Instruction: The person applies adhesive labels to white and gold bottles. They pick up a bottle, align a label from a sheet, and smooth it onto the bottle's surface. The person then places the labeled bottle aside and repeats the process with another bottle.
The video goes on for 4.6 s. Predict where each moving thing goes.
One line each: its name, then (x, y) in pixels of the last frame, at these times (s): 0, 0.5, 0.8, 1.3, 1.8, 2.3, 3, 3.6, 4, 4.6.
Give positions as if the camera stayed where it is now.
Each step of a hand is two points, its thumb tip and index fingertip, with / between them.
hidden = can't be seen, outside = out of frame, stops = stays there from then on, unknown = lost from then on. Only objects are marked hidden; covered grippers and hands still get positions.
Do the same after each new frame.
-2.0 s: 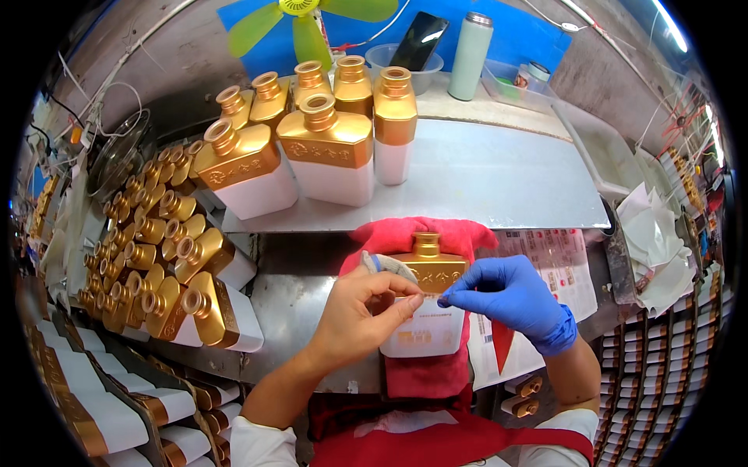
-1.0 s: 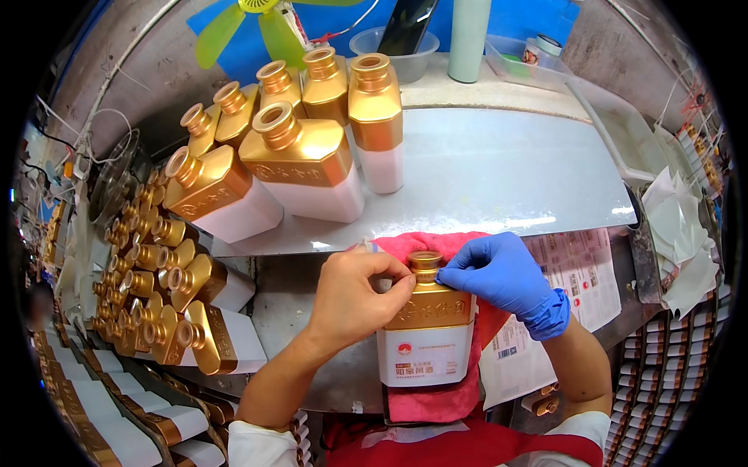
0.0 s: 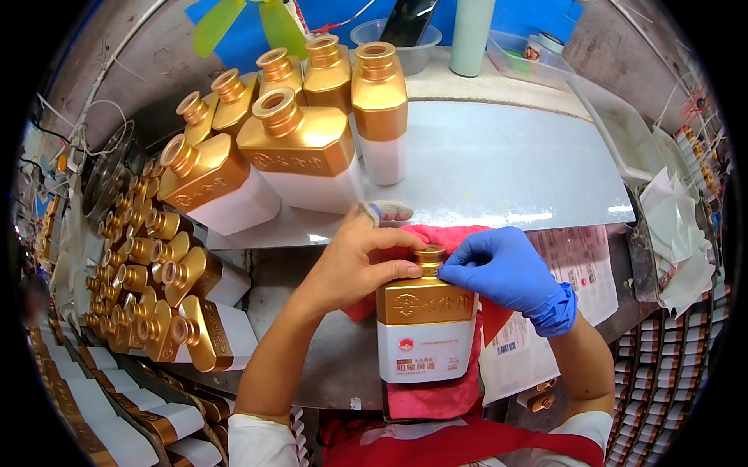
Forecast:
white and gold bottle: (427, 322) (427, 322) (427, 320) (427, 320) (427, 320) (427, 319) (438, 354) (441, 355) (433, 347) (428, 340)
left hand: (417, 275)/(419, 246) (411, 272)/(420, 246) (407, 266)/(418, 246) (413, 266)/(421, 244) (421, 266)/(419, 249) (425, 262)/(418, 251) (416, 347)/(417, 319) (416, 345)/(422, 319) (426, 326)/(426, 298) (421, 317)/(418, 287)
right hand: (449, 272)/(453, 272) (490, 250)/(489, 235) (454, 265)/(451, 238) (444, 261)/(448, 241) (443, 260)/(449, 240) (443, 254)/(448, 240) (462, 312)/(448, 299) (454, 316)/(450, 307) (444, 307)/(431, 283) (441, 298)/(432, 276)

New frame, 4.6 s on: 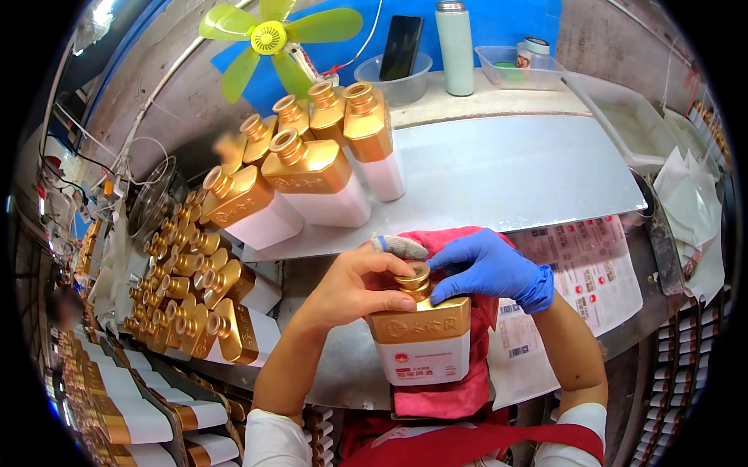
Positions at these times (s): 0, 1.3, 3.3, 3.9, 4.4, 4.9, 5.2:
white and gold bottle: (422, 332) (422, 329) (422, 315) (420, 347) (423, 340) (426, 333) (421, 332)
left hand: (413, 308)/(412, 282) (406, 288)/(424, 266) (402, 265)/(410, 250) (403, 302)/(429, 294) (404, 293)/(422, 276) (423, 296)/(420, 266) (415, 288)/(419, 265)
right hand: (432, 292)/(427, 274) (441, 277)/(440, 269) (438, 254)/(432, 253) (459, 304)/(453, 287) (465, 303)/(468, 283) (466, 280)/(465, 273) (444, 281)/(448, 278)

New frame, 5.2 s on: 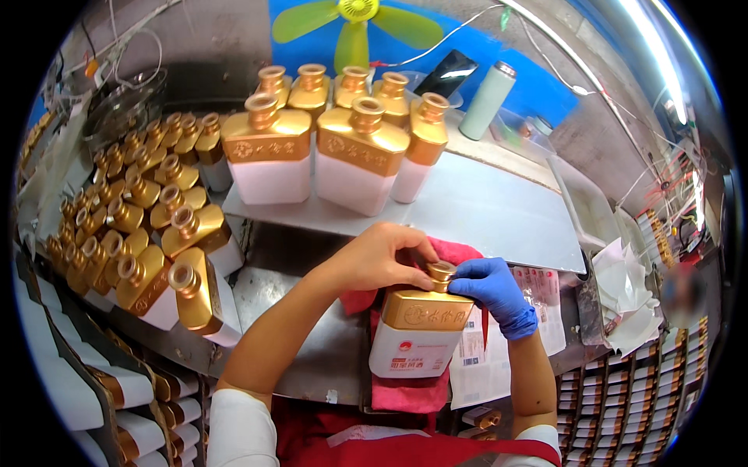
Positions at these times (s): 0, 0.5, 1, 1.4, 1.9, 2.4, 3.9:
left hand: (428, 284)/(431, 265) (416, 271)/(426, 259) (411, 259)/(422, 250) (406, 256)/(417, 246) (380, 281)/(388, 251) (377, 293)/(381, 258) (373, 315)/(379, 285)
right hand: (449, 284)/(448, 283) (442, 277)/(435, 274) (447, 265)/(433, 264) (463, 262)/(449, 258) (463, 277)/(450, 267) (463, 280)/(449, 269) (463, 315)/(459, 294)

